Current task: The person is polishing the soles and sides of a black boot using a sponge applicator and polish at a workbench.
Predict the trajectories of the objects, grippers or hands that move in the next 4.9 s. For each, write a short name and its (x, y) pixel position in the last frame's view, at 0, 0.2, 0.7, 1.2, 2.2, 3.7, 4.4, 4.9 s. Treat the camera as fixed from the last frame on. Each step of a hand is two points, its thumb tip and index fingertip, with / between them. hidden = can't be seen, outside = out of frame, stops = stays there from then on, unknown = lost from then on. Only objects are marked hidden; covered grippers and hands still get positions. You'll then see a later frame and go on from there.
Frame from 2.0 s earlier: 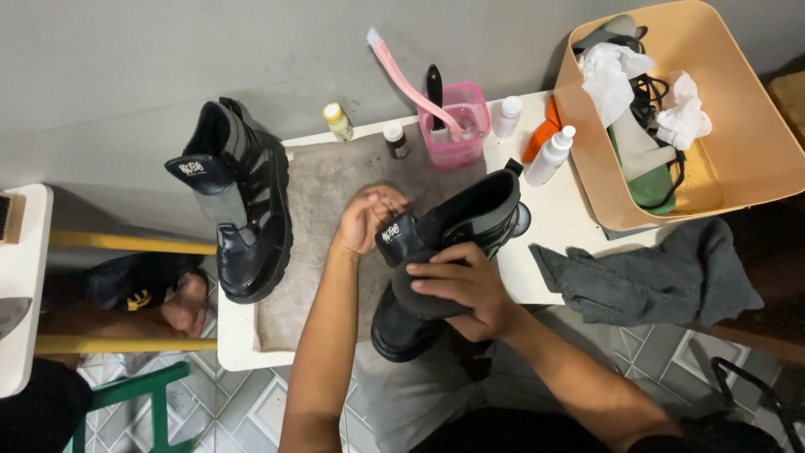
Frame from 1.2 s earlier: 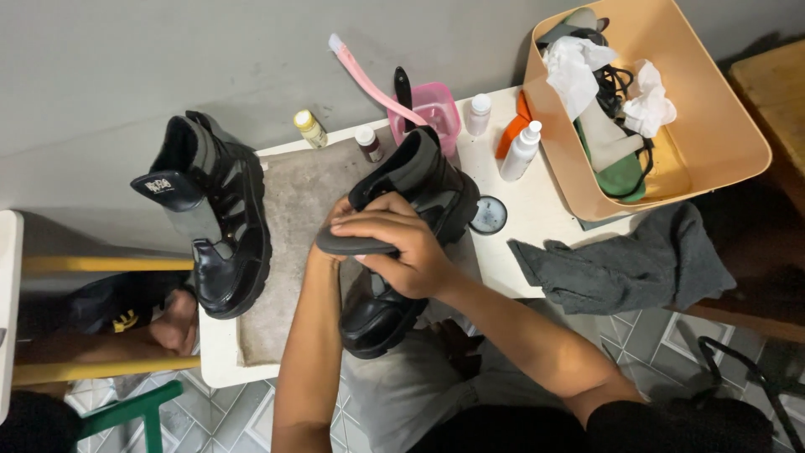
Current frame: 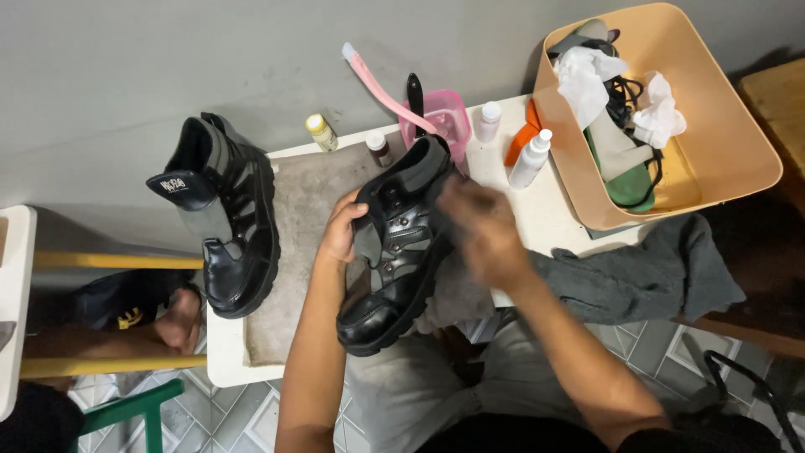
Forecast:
round dark grey sponge applicator: (455, 204) (412, 321) (406, 339) (486, 230) (459, 235) (455, 244) (452, 252) (476, 210)
right hand: (468, 223)/(447, 194) (429, 333)/(396, 330) (432, 366)/(391, 351) (488, 250)/(478, 224) (467, 258)/(443, 237) (467, 259)/(438, 243) (467, 268)/(435, 253) (484, 236)/(460, 210)

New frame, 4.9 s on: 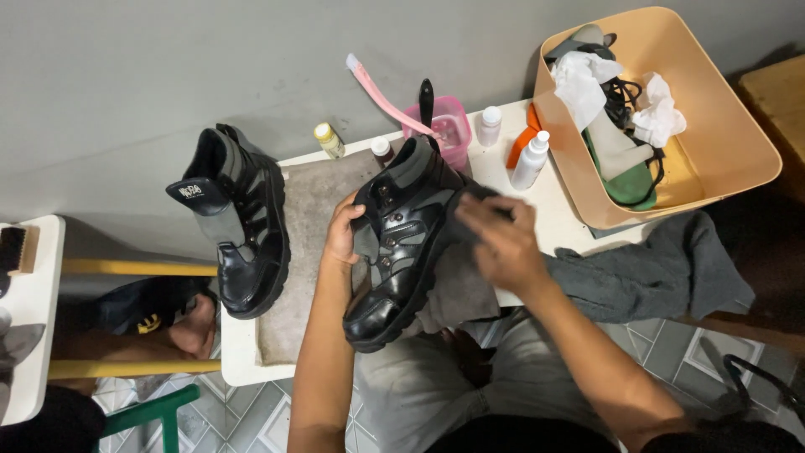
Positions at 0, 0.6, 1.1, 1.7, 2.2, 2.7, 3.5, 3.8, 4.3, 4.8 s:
round dark grey sponge applicator: (475, 213) (473, 219) (458, 272) (454, 310) (452, 298) (460, 277) (438, 338) (437, 345) (446, 356) (431, 344)
right hand: (484, 238)/(459, 213) (483, 242)/(460, 213) (468, 283)/(453, 207) (456, 313)/(425, 246) (460, 303)/(432, 239) (465, 284)/(443, 205) (446, 334)/(408, 275) (447, 343)/(399, 290) (444, 353)/(393, 311) (434, 341)/(393, 282)

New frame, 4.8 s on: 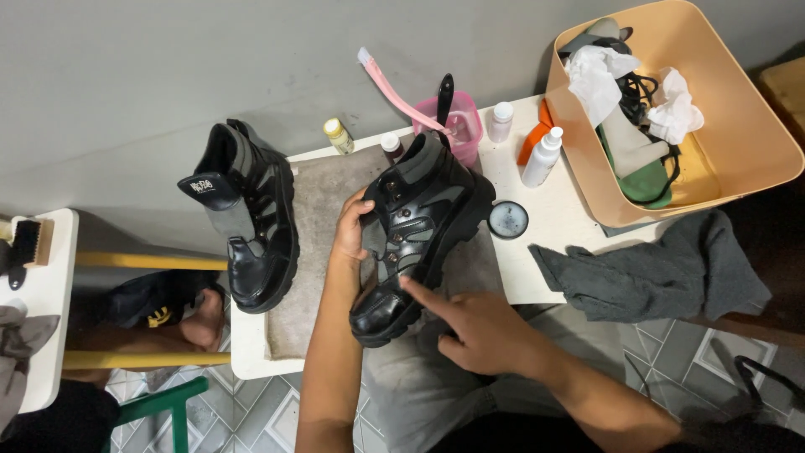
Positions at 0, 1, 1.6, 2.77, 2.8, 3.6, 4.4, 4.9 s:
round dark grey sponge applicator: (440, 341) (449, 330) (435, 295) (444, 268) (442, 270) (437, 283) (414, 279) (530, 222)
right hand: (444, 339)/(403, 279) (455, 323)/(413, 270) (434, 318)/(415, 286) (437, 283)/(428, 267) (437, 281)/(427, 266) (433, 290)/(425, 278) (415, 295)/(400, 287) (517, 233)/(512, 215)

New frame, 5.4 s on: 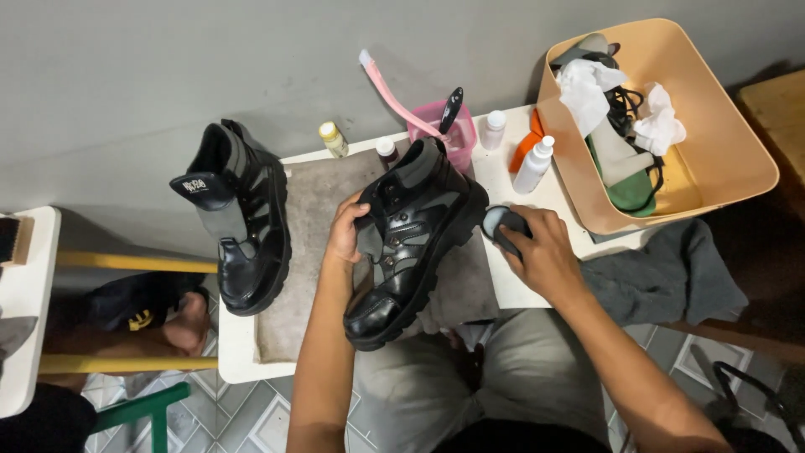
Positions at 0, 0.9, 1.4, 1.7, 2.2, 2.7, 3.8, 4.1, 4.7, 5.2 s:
round dark grey sponge applicator: (512, 233) (414, 297) (448, 284) (409, 290) (420, 321) (522, 235) (443, 245) (444, 242) (518, 231) (452, 199)
right hand: (503, 242)/(501, 232) (412, 312)/(392, 295) (444, 297)/(427, 279) (402, 307)/(383, 288) (417, 343)/(401, 317) (504, 252)/(502, 220) (432, 263)/(425, 238) (440, 260)/(427, 234) (504, 232)/(500, 213) (436, 209)/(432, 188)

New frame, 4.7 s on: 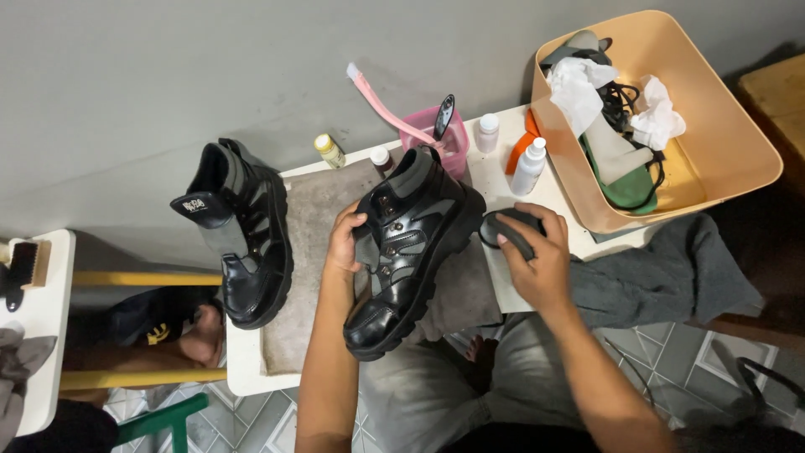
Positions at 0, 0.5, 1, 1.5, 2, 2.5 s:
round dark grey sponge applicator: (516, 233) (446, 204) (462, 211) (422, 318) (405, 319) (431, 306)
right hand: (502, 234)/(496, 215) (431, 215)/(425, 194) (442, 224)/(440, 198) (414, 338)/(399, 315) (397, 344)/(384, 313) (419, 327)/(406, 295)

